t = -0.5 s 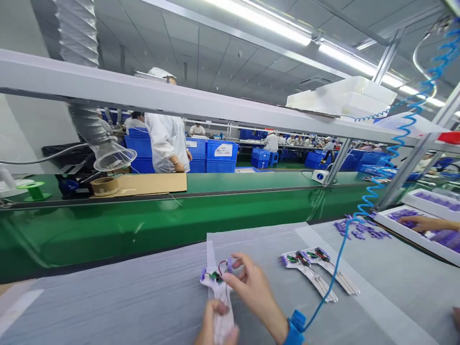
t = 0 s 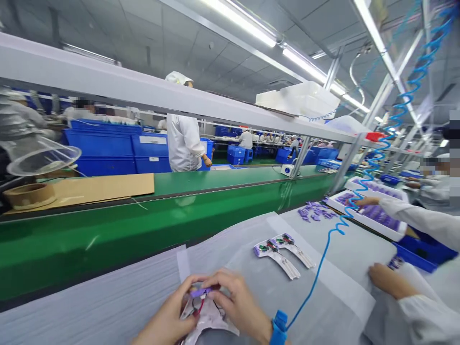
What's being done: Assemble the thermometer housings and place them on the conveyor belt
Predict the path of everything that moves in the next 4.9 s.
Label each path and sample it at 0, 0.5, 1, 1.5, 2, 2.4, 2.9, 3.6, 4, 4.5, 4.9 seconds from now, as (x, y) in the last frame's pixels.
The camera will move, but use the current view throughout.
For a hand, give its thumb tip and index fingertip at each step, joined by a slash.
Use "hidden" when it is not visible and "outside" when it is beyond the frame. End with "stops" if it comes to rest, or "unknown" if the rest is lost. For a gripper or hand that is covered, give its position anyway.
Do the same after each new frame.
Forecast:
white and purple thermometer housing: (206, 310) (201, 307) (197, 302) (199, 301) (200, 304) (192, 292) (197, 302) (189, 285) (189, 289) (189, 288) (190, 293)
left hand: (195, 315)/(209, 278) (205, 309)/(208, 292) (208, 307)/(212, 289) (208, 307)/(213, 287) (207, 314)/(211, 292) (198, 297)/(201, 282) (206, 307)/(209, 288) (189, 296)/(191, 278) (194, 293)/(192, 273) (194, 296)/(193, 276) (194, 303)/(194, 278)
right hand: (206, 294)/(199, 291) (208, 303)/(209, 300) (214, 304)/(202, 290) (214, 304)/(205, 292) (212, 286)/(211, 295) (215, 287)/(210, 291) (212, 284)/(209, 294) (188, 303)/(199, 275) (189, 308)/(198, 278) (189, 306)/(194, 285) (184, 315)/(193, 287)

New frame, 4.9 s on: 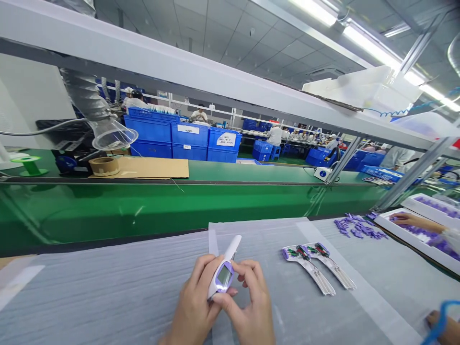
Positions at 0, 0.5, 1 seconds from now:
white and purple thermometer housing: (224, 273) (232, 299) (237, 302)
left hand: (227, 284)/(229, 261) (240, 312)/(242, 302) (246, 318)/(242, 304)
right hand: (219, 291)/(227, 269) (241, 310)/(233, 282) (248, 312)/(244, 293)

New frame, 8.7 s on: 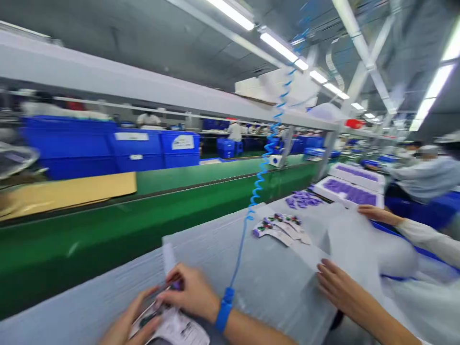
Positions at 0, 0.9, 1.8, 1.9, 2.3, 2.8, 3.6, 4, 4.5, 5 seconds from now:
white and purple thermometer housing: (171, 318) (129, 317) (124, 321) (125, 321) (129, 325) (116, 323) (117, 326) (119, 322) (117, 327) (110, 339)
left hand: (163, 309)/(158, 288) (162, 320)/(167, 301) (161, 321)/(167, 301) (162, 320)/(167, 301) (166, 322)/(170, 306) (154, 317)/(156, 298) (154, 321)/(143, 296) (155, 317)/(151, 284) (155, 328)/(156, 285) (162, 328)/(161, 294)
right hand: (156, 304)/(163, 286) (162, 316)/(155, 307) (163, 314)/(158, 311) (164, 308)/(161, 308) (166, 302)/(164, 313) (167, 307)/(159, 305) (149, 327)/(160, 292) (147, 328)/(161, 291) (141, 338)/(155, 300) outside/(152, 306)

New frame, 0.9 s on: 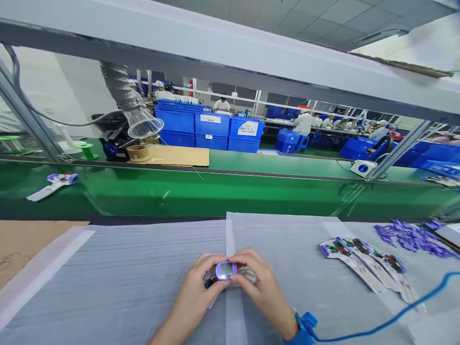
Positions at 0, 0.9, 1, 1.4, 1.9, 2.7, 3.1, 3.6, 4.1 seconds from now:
white and purple thermometer housing: (224, 273) (221, 274) (222, 275) (225, 281) (216, 272) (214, 274) (216, 271) (215, 275) (212, 283)
left hand: (227, 278)/(231, 265) (227, 279)/(232, 265) (228, 279)/(233, 266) (230, 283)/(235, 271) (222, 272)/(225, 258) (223, 276)/(217, 250) (225, 274)/(222, 244) (222, 282)/(227, 248) (229, 286)/(231, 258)
right hand: (230, 278)/(226, 266) (232, 277)/(229, 272) (234, 272)/(232, 271) (236, 268)/(233, 277) (235, 272)/(231, 267) (219, 278)/(229, 255) (221, 280)/(231, 255) (218, 287)/(226, 260) (212, 298)/(223, 264)

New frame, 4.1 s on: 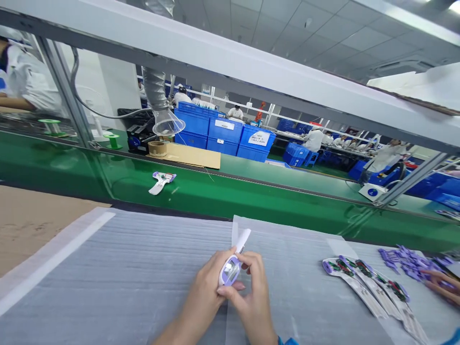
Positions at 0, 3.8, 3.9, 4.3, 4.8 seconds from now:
white and purple thermometer housing: (232, 266) (317, 253) stops
white and purple thermometer housing: (162, 181) (221, 270) (234, 260) (241, 257) (245, 257)
left hand: (236, 280)/(240, 254) (235, 283)/(236, 271) (235, 280)/(239, 269) (234, 274)/(240, 263) (235, 275)/(242, 261)

